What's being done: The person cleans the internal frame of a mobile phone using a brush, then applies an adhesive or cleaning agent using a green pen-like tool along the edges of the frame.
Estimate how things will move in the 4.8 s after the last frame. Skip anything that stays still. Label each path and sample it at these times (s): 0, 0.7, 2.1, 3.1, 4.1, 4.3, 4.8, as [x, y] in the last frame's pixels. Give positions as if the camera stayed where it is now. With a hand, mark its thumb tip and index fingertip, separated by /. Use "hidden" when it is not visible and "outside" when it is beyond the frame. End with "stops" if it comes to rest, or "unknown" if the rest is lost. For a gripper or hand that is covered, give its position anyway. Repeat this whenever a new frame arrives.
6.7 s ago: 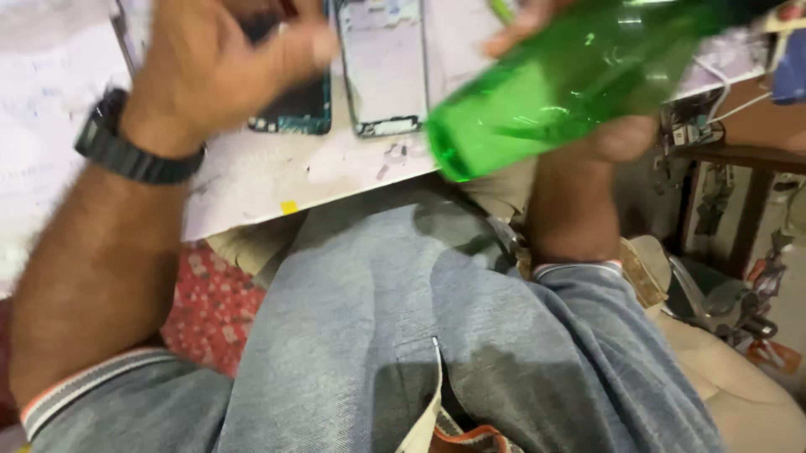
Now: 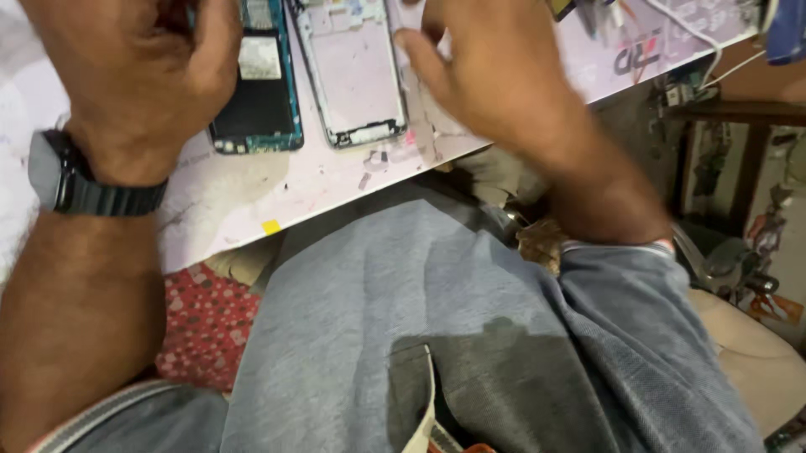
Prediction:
blue brush: hidden [525, 84] [455, 61] [466, 48] [446, 72] [425, 70] [428, 60]
white phone inner frame: [351, 57] [359, 39] [330, 101] [338, 111] [341, 122] [345, 123] [346, 130]
left hand: [190, 3]/[187, 35] [294, 27]/[260, 17] [328, 135]/[377, 63] [330, 150]/[379, 72] [331, 151]/[383, 70] [330, 152]/[385, 65] [335, 155]/[389, 67]
right hand: [404, 40]/[412, 2] [404, 31]/[423, 34] [497, 64]/[485, 49] [498, 62]/[473, 60] [474, 74]/[456, 73] [467, 72]/[447, 66] [460, 67]/[438, 65]

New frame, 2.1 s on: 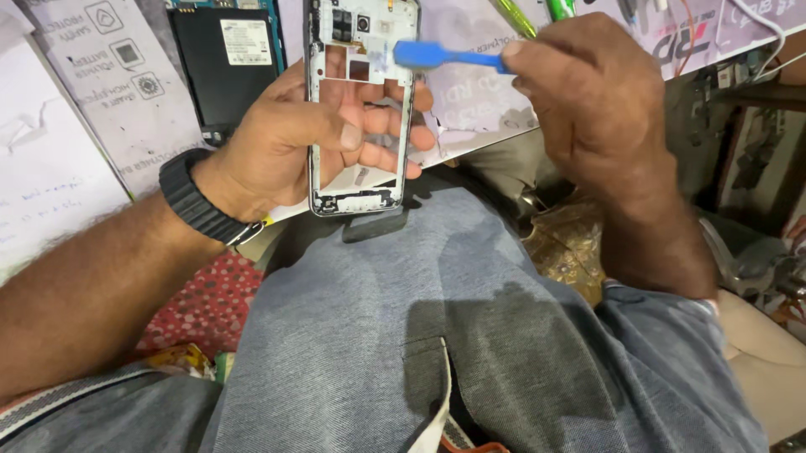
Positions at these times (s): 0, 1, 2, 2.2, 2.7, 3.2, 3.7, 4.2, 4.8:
blue brush: [497, 62] [510, 48] [486, 73] [464, 69] [468, 60] [458, 80] [464, 57] [508, 73] [500, 77]
white phone inner frame: [361, 101] [370, 111] [371, 123] [376, 123] [376, 131] [374, 137] [371, 131] [367, 123] [370, 124]
left hand: [357, 136]/[412, 59] [358, 152]/[414, 69] [358, 151]/[418, 67] [358, 153]/[420, 62] [363, 156]/[425, 64] [363, 156]/[433, 58] [358, 158]/[418, 39] [352, 154]/[411, 41] [360, 156]/[415, 70]
right hand: [542, 66]/[533, 50] [544, 63]/[517, 62] [516, 76]/[498, 75] [509, 73]/[489, 68] [502, 68]/[480, 66] [513, 67]/[477, 72] [525, 64]/[486, 58] [547, 79]/[518, 71] [556, 82]/[530, 75]

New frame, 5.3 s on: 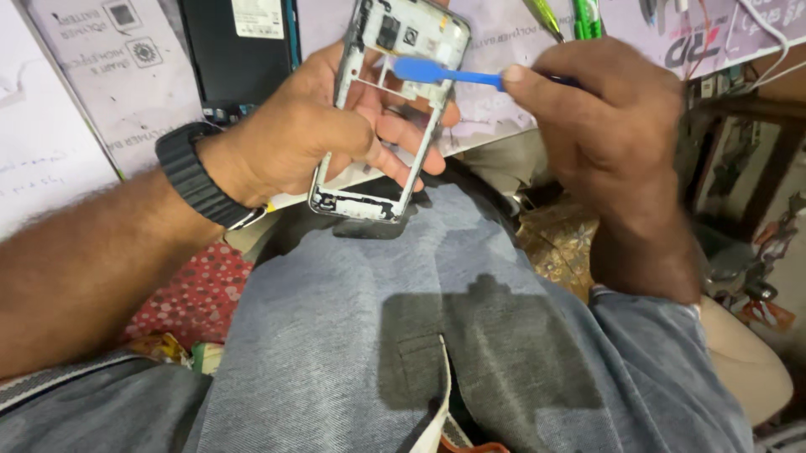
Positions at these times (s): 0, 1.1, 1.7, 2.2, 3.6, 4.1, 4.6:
blue brush: [496, 81] [537, 57] [520, 88] [543, 68] outside [484, 36] [484, 36]
white phone inner frame: [388, 106] [387, 108] [395, 104] [391, 89] [358, 36] [371, 37] [356, 64]
left hand: [373, 139]/[437, 55] [372, 142]/[434, 58] [396, 128]/[443, 60] [364, 35]/[440, 62] outside/[410, 0] outside/[403, 30] outside/[402, 44]
right hand: [541, 87]/[512, 81] [602, 57]/[565, 50] [558, 96]/[537, 88] [587, 90]/[546, 89] [491, 40]/[493, 8] unknown

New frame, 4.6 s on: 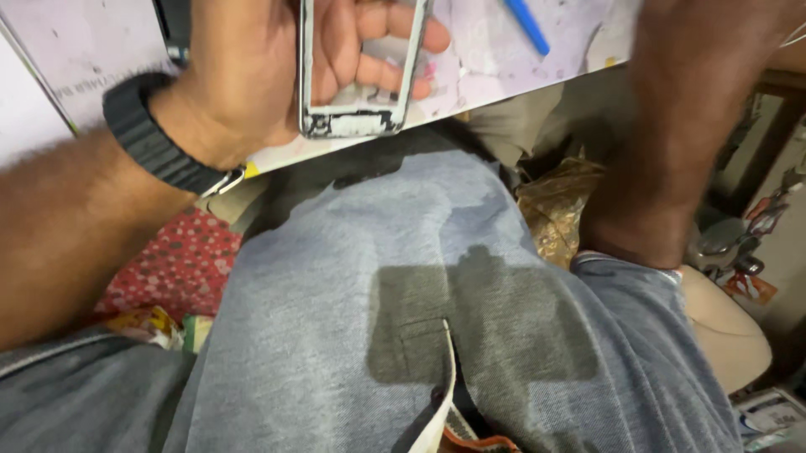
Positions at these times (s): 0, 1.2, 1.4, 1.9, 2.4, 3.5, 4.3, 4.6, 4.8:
white phone inner frame: [361, 19] [327, 7] outside [338, 5] outside [358, 9] [368, 23] stops
green utility knife: hidden [509, 29] [496, 90] [625, 161] [596, 37] [580, 31] [575, 52] [579, 44] [580, 41]
left hand: outside outside outside outside outside outside [357, 49]/outside [361, 38]/outside [363, 32]/outside

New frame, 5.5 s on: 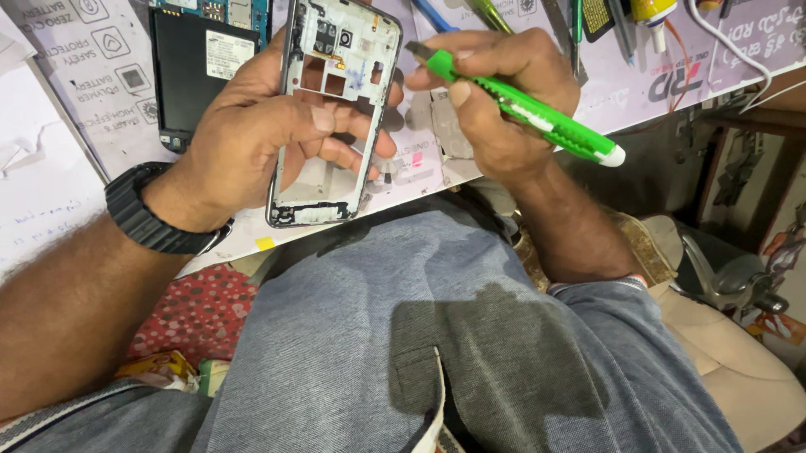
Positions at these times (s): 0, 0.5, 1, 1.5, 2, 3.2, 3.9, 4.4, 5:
white phone inner frame: [334, 111] [333, 114] [336, 114] [339, 114] [335, 117] [243, 175] [125, 145] [279, 101] [290, 110]
green utility knife: [521, 107] [515, 104] [519, 107] [527, 102] [520, 100] [406, 91] [303, 70] [424, 101] [457, 121]
opened phone body with blue circuit board: [206, 62] [206, 62] [206, 62] [206, 62] [206, 62] [206, 62] [237, 51] [89, 102] [89, 102]
left hand: [324, 108]/[365, 44] [329, 113]/[367, 45] [330, 115]/[368, 42] [331, 117]/[369, 41] [333, 117]/[371, 36] [237, 182]/[287, 122] [95, 164]/[156, 91] [277, 55]/[294, 88] [273, 53]/[255, 55]
right hand: [459, 80]/[471, 59] [453, 76]/[460, 57] [453, 77]/[466, 60] [462, 76]/[474, 57] [457, 75]/[468, 57] [355, 98]/[353, 60] [299, 71]/[286, 39] [383, 71]/[382, 42] [398, 95]/[399, 69]

